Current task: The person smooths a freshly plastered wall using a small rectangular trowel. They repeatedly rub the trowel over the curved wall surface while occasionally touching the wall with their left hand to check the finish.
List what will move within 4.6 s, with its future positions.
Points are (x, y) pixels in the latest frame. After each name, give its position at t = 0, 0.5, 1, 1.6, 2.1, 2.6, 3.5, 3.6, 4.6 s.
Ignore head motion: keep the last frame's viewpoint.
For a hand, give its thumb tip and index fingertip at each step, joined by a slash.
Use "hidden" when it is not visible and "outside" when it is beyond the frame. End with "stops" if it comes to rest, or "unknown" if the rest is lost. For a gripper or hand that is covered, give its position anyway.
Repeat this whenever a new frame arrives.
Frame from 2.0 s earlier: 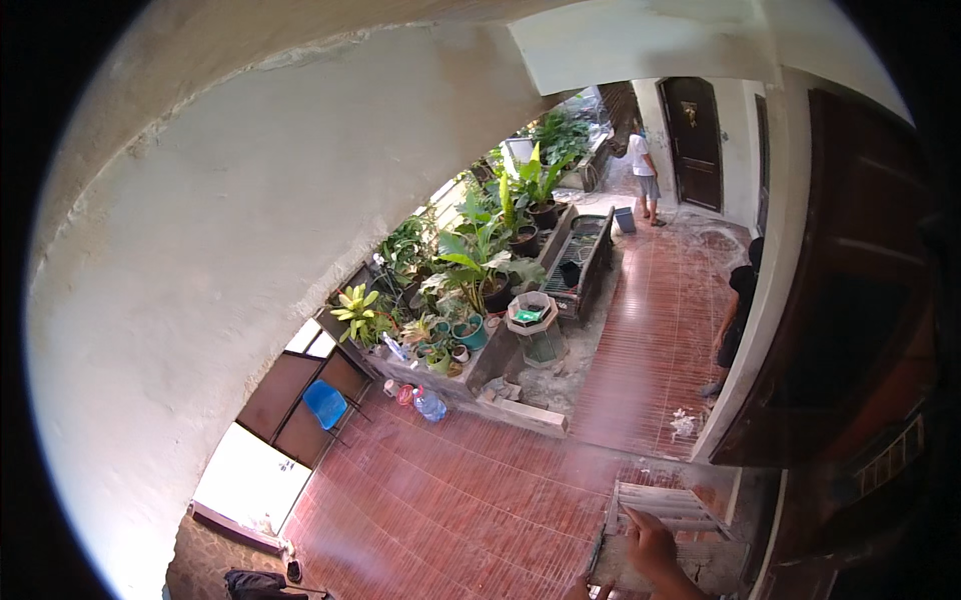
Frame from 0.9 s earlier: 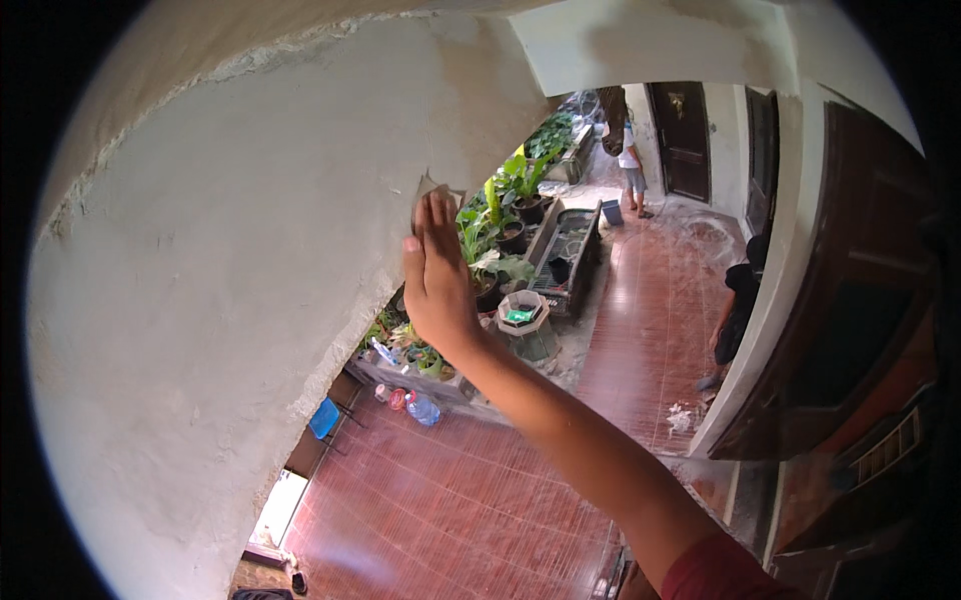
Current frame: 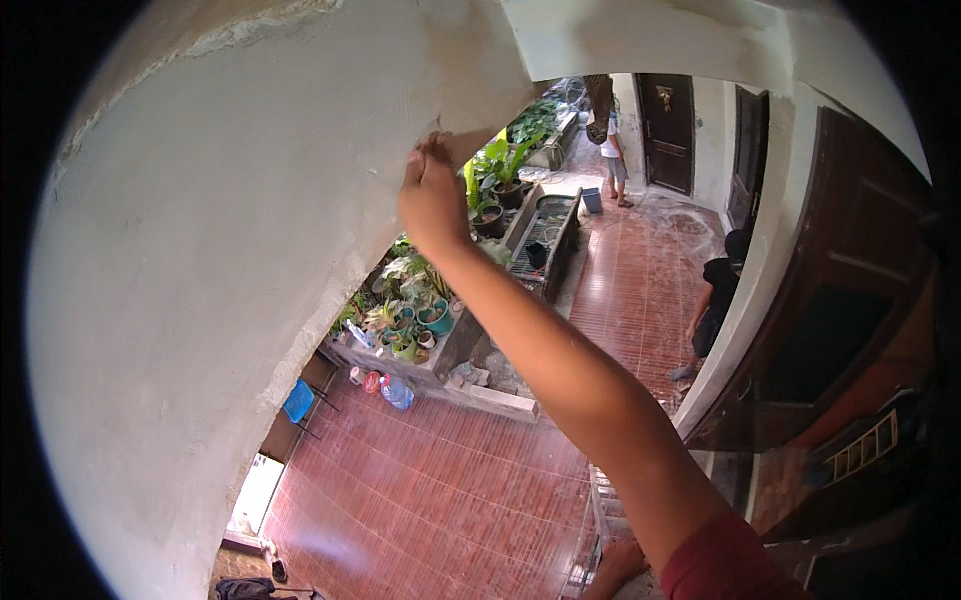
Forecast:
small rectangular sandpaper piece: (431, 145) (455, 138) (436, 148) (426, 142) (370, 181) (344, 181) (343, 197) (347, 196) (336, 209)
right hand: (412, 160)/(420, 150) (434, 144)/(430, 146) (424, 153)/(433, 133) (407, 160)/(417, 144) (347, 220)/(361, 190) (307, 238)/(331, 181) (318, 227)/(342, 181) (319, 227)/(344, 181) (311, 245)/(329, 196)

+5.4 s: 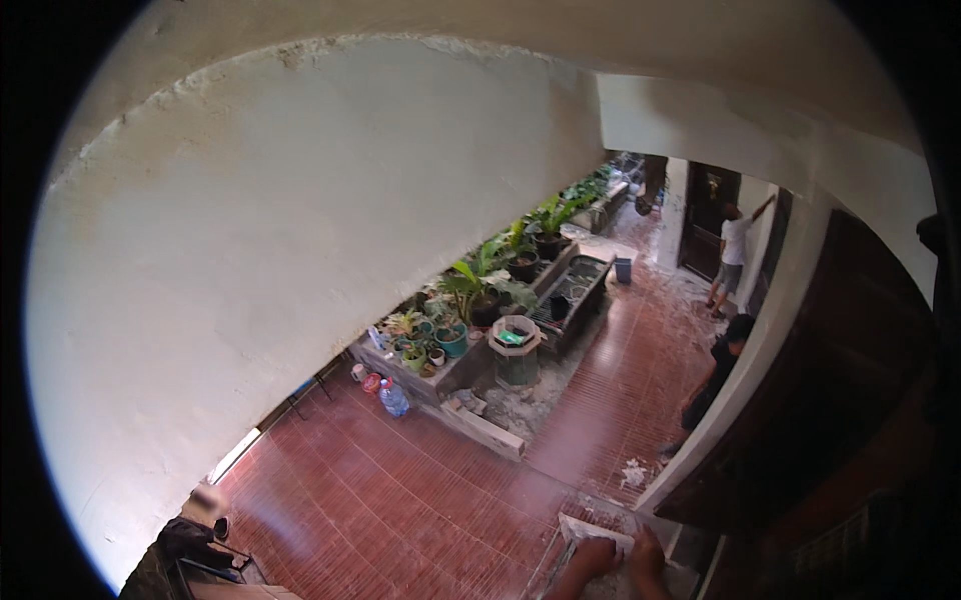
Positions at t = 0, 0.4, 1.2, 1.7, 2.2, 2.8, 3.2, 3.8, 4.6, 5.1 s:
small rectangular sandpaper piece: hidden hidden hidden hidden hidden hidden (449, 265) (372, 119) (393, 163) (412, 131)
left hand: (623, 552)/(613, 546) (542, 406)/(537, 368) (412, 255)/(414, 184) (418, 241)/(408, 181) (415, 240)/(406, 171) (154, 431)/(112, 353) (142, 491)/(106, 433) (151, 516)/(107, 438) (153, 502)/(112, 431) unknown
right hand: (637, 535)/(639, 525) (627, 537)/(629, 529) (626, 537)/(628, 532) (626, 536)/(625, 533) (632, 535)/(630, 536) (638, 527)/(638, 522) (433, 326)/(443, 271) (321, 142)/(356, 106) (351, 174)/(375, 141) (373, 173)/(392, 131)

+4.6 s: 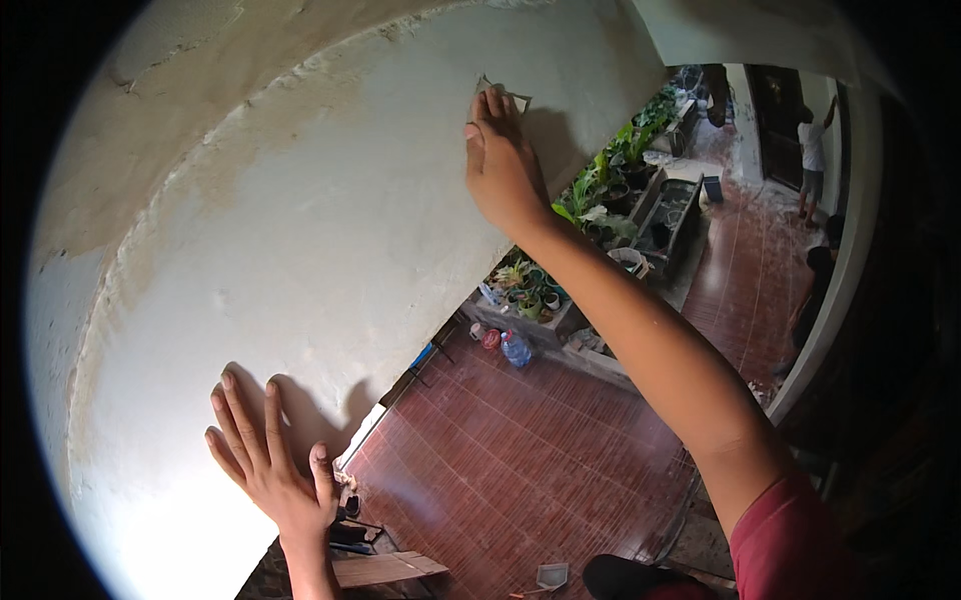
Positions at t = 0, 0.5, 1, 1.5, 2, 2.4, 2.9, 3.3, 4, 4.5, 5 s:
small rectangular sandpaper piece: (500, 102) (509, 73) (501, 93) (490, 65) (471, 94) (456, 97) (436, 217) (426, 253) (447, 264) (702, 272) (660, 261)
right hand: (466, 117)/(477, 88) (487, 112)/(491, 77) (478, 119)/(481, 87) (465, 104)/(470, 65) (440, 118)/(449, 81) (419, 143)/(432, 100) (404, 250)/(412, 191) (397, 308)/(403, 249) (411, 324)/(421, 267) (697, 322)/(695, 297) (750, 450)/(754, 435)

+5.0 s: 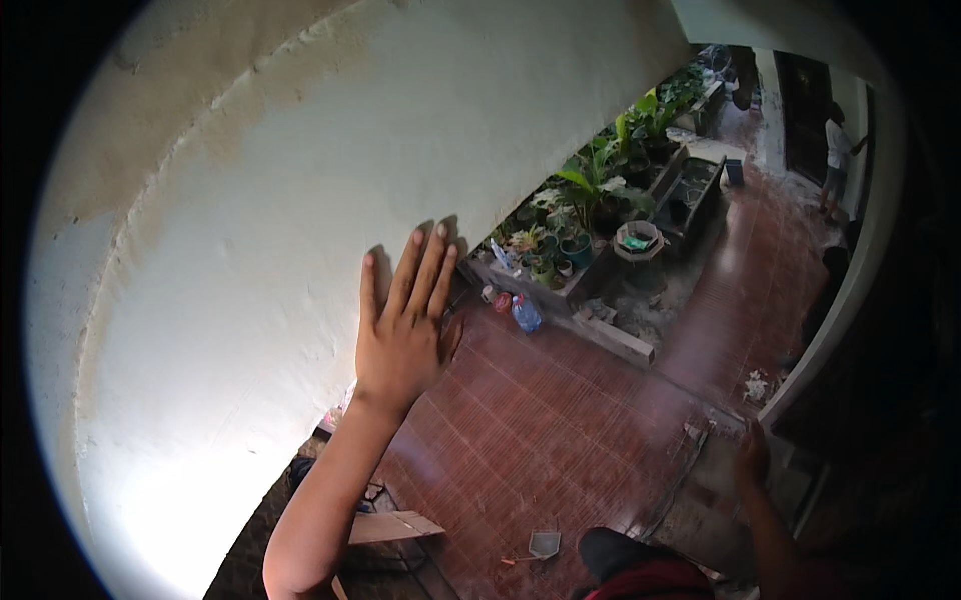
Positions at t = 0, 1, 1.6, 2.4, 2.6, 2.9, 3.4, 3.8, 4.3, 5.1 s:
small rectangular sandpaper piece: (674, 234) (517, 189) (436, 247) (429, 236) (455, 206) (445, 228) (435, 243) (428, 234) (439, 202) (421, 239)
left hand: (461, 315)/(450, 247) (275, 399)/(251, 345) (280, 405)/(256, 352) (300, 401)/(258, 350) (338, 407)/(270, 349) (316, 411)/(278, 348) (317, 399)/(280, 346) unknown
right hand: (748, 438)/(754, 423) (514, 243)/(519, 190) (396, 275)/(413, 215) (383, 298)/(400, 238) (401, 269)/(422, 211) (405, 282)/(425, 229) (394, 284)/(408, 231) (392, 265)/(408, 213) (392, 251)/(411, 202) (381, 264)/(401, 209)

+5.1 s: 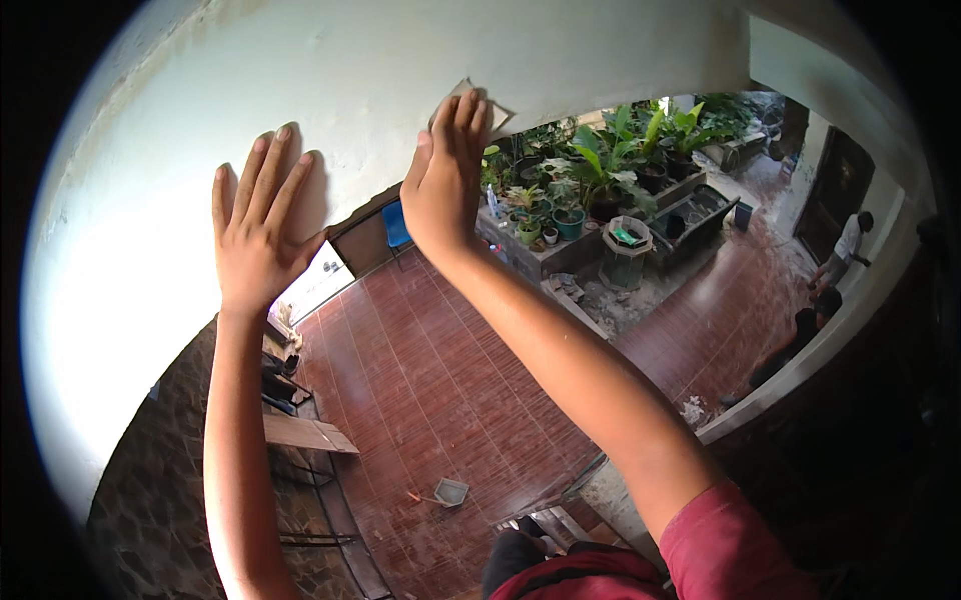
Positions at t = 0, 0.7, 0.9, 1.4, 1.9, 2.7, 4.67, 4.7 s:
small rectangular sandpaper piece: (471, 112) (520, 78) (485, 98) (521, 80) (512, 85) (579, 96) (697, 473) (695, 471)
left hand: (322, 228)/(314, 153) (319, 228)/(311, 153) (319, 229)/(309, 155) (318, 228)/(308, 155) (317, 231)/(305, 159) (318, 234)/(308, 162) (481, 236)/(508, 177) (475, 233)/(506, 176)
right hand: (426, 121)/(464, 82) (459, 95)/(499, 64) (439, 104)/(477, 71) (460, 94)/(502, 66) (465, 93)/(505, 62) (545, 99)/(573, 79) (719, 468)/(712, 474) (719, 469)/(711, 476)

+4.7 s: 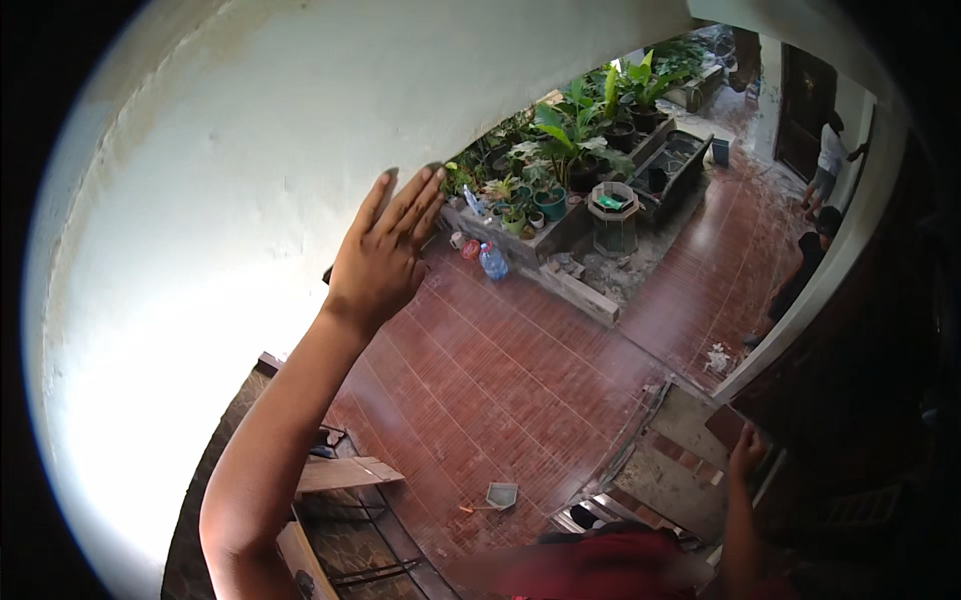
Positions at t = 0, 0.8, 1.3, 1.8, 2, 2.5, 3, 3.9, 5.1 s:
small rectangular sandpaper piece: (728, 427) (717, 430) (708, 433) (624, 450) (559, 247) (474, 51) (493, 60) (527, 62) (533, 80)
left hand: (433, 257)/(446, 192) (450, 269)/(455, 218) (644, 469)/(640, 453) (619, 462)/(632, 428) (559, 299)/(573, 243) (478, 93)/(502, 52) (498, 96)/(522, 63) (524, 95)/(547, 67) (537, 109)/(556, 81)
right hand: (752, 421)/(746, 429) (740, 427)/(735, 432) (729, 432)/(717, 446) (631, 457)/(623, 455) (689, 418)/(692, 404) (730, 420)/(738, 408) (731, 417)/(737, 407) (728, 419)/(732, 410) (729, 422)/(729, 416)

